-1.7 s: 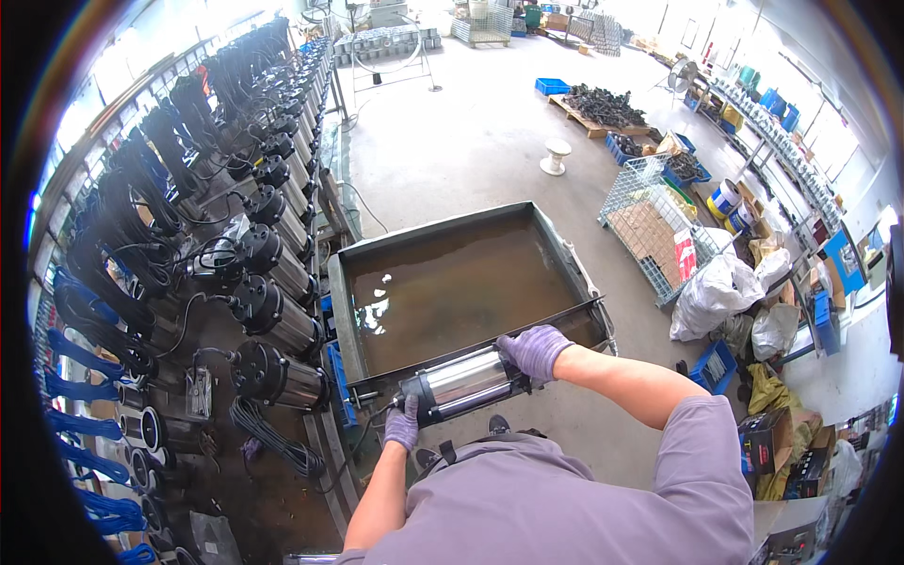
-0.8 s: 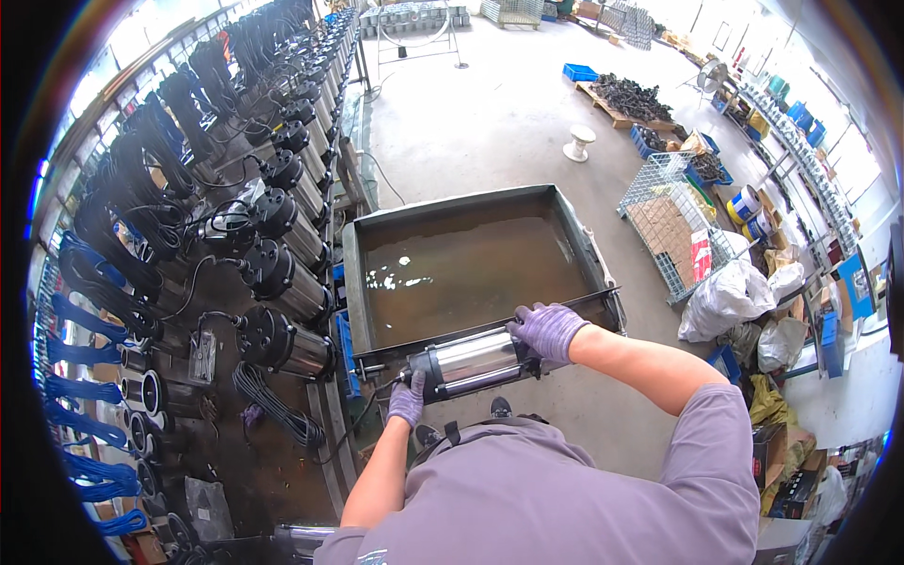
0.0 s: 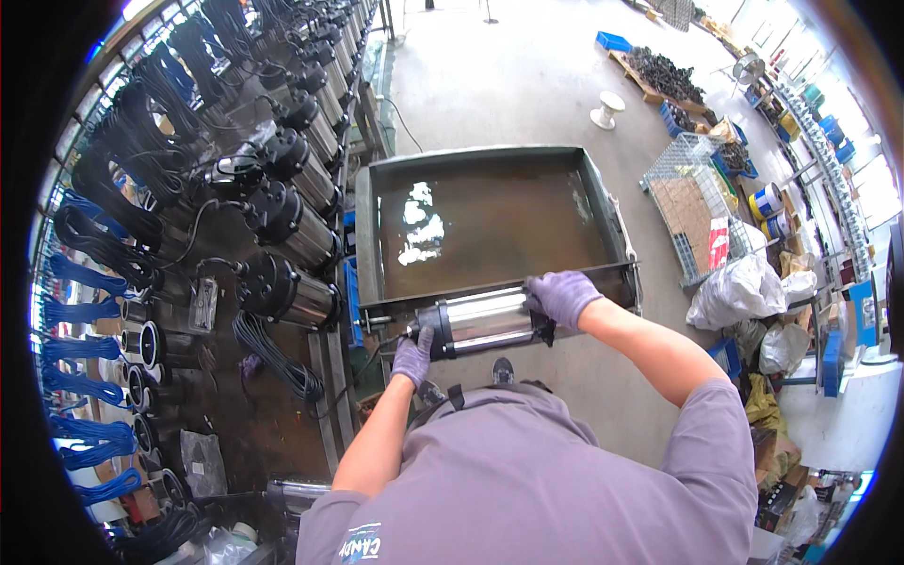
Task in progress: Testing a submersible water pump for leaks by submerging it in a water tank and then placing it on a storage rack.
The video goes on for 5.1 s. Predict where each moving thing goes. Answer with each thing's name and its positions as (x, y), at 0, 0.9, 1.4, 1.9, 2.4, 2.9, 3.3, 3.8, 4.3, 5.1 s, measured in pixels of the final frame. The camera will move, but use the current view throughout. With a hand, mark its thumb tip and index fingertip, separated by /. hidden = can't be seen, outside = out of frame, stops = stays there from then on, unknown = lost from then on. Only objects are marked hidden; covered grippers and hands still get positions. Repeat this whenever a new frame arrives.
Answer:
air hose with metal nozzle: (637, 294) (637, 294) (637, 294) (643, 303) (569, 292) (622, 315) (629, 319) (637, 320) (636, 323) (635, 311)
left hand: (429, 325)/(418, 325) (426, 325)/(418, 326) (413, 327)/(410, 330) (413, 328)/(402, 338) (420, 328)/(407, 338) (431, 329)/(420, 339) (432, 332)/(421, 342) (430, 329)/(420, 338) (429, 331)/(418, 342) (420, 328)/(410, 337)
right hand: (530, 302)/(538, 293) (547, 304)/(544, 299) (595, 280)/(605, 266) (625, 263)/(634, 265) (552, 299)/(557, 288) (541, 300)/(548, 288) (541, 302)/(548, 289) (540, 300)/(548, 289) (539, 299)/(546, 291) (632, 274)/(635, 276)

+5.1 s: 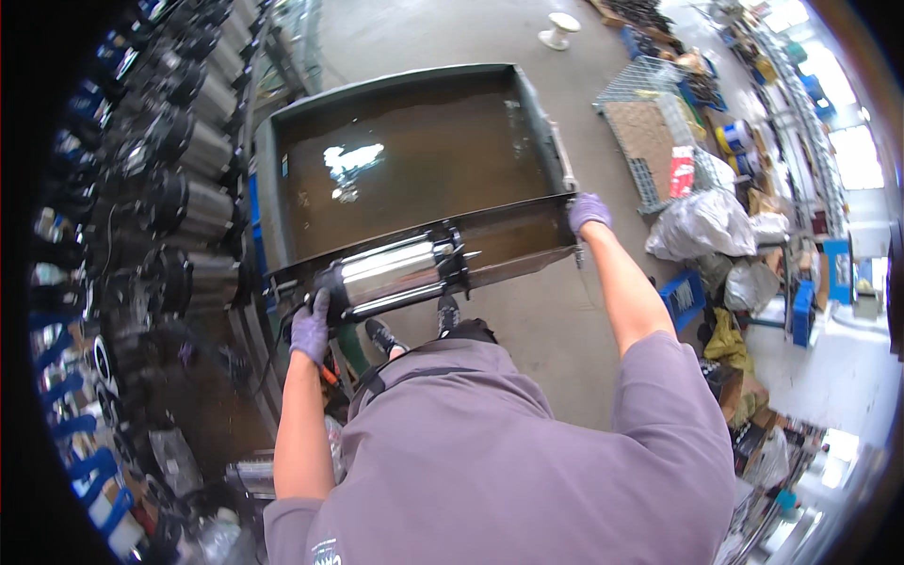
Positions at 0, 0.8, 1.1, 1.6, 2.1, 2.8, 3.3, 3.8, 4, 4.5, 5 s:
metal rod fitting: (284, 287) (284, 287) (284, 287) (284, 287) (284, 287) (304, 284) (316, 277) (320, 276) (321, 276) (318, 280) (313, 280)
left hand: (325, 290)/(323, 297) (313, 290)/(332, 295) (320, 298)/(329, 287) (330, 303)/(351, 305) (292, 308)/(289, 302) (296, 282)/(301, 278) (306, 270)/(316, 274) (310, 276)/(316, 280) (321, 288)/(320, 282) (315, 281)/(317, 272) (311, 285)/(315, 274)
right hand: (576, 206)/(580, 207) (463, 238)/(462, 245) (464, 254)/(474, 255) (468, 255)/(481, 254) (466, 225)/(468, 208) stops

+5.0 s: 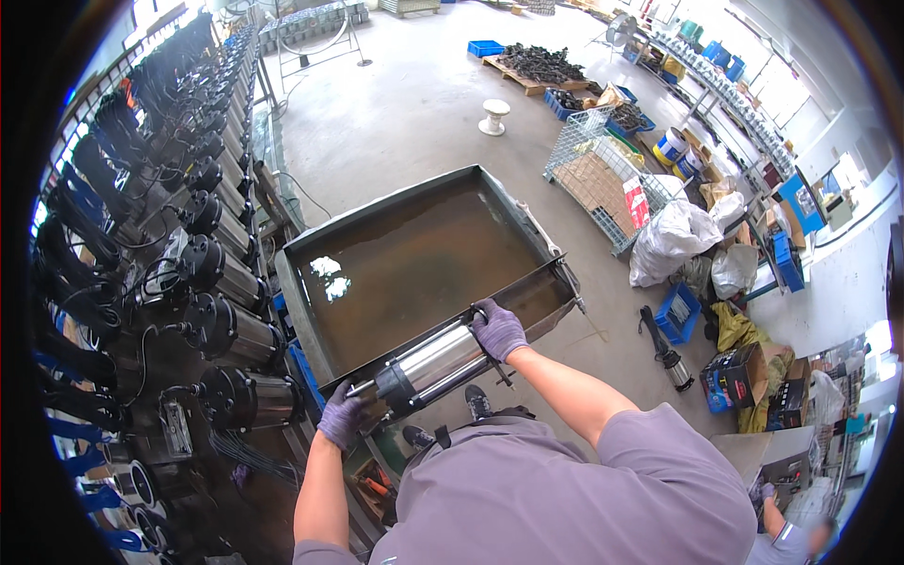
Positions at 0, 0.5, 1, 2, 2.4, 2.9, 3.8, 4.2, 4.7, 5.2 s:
air hose with metal nozzle: (578, 298) (578, 298) (578, 298) (578, 298) (578, 298) (578, 308) (428, 395) (362, 463) (367, 459) (370, 459)
metal rod fitting: (362, 388) (361, 389) (360, 388) (358, 388) (353, 391) (343, 396) (355, 395) (360, 395) stops
left hand: (361, 394)/(360, 385) (362, 392)/(362, 392) (355, 392)/(350, 405) (358, 394)/(349, 386) (359, 403)/(344, 401) (327, 412)/(314, 405) (378, 369)/(378, 359) (315, 407)/(322, 410) (334, 397)/(344, 401) (338, 400)/(346, 402)
right hand: (478, 316)/(480, 305) (478, 316)/(478, 305) (477, 316)/(479, 304) (477, 315)/(477, 307) (475, 316)/(475, 307) (545, 290)/(553, 285) (442, 404)/(428, 382) (464, 324)/(463, 310) stops

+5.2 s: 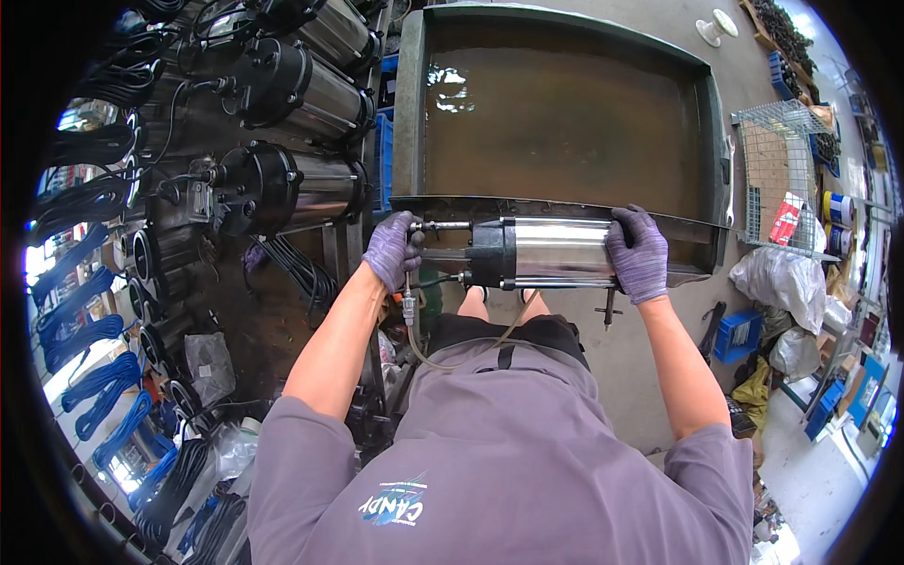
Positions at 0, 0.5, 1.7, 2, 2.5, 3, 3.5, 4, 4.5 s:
stainless steel submersible pump: (551, 251) (544, 247) (520, 233) (520, 233) (540, 243) (577, 214) (604, 131) (567, 147) (557, 151)
air hose with metal nozzle: (410, 302) (403, 298) (715, 282) (716, 277) (715, 285) stops
metal rod fitting: (444, 226) (441, 223) (443, 231) (443, 231) (443, 231) (448, 191) (503, 120) hidden hidden
left hand: (408, 214)/(417, 221) (391, 206)/(396, 214) (408, 235)/(404, 224) (400, 289)/(386, 287) (436, 289)/(450, 300) (426, 183)/(448, 208) (473, 106)/(486, 120) (471, 127)/(479, 138) (448, 149)/(449, 143)
right hand: (616, 227)/(619, 213) (614, 225)/(617, 208) (697, 284)/(695, 289) (700, 280)/(707, 277) (595, 321)/(590, 307) (659, 262)/(660, 253) (673, 140)/(675, 143) (627, 147)/(631, 140) (617, 153)/(615, 144)

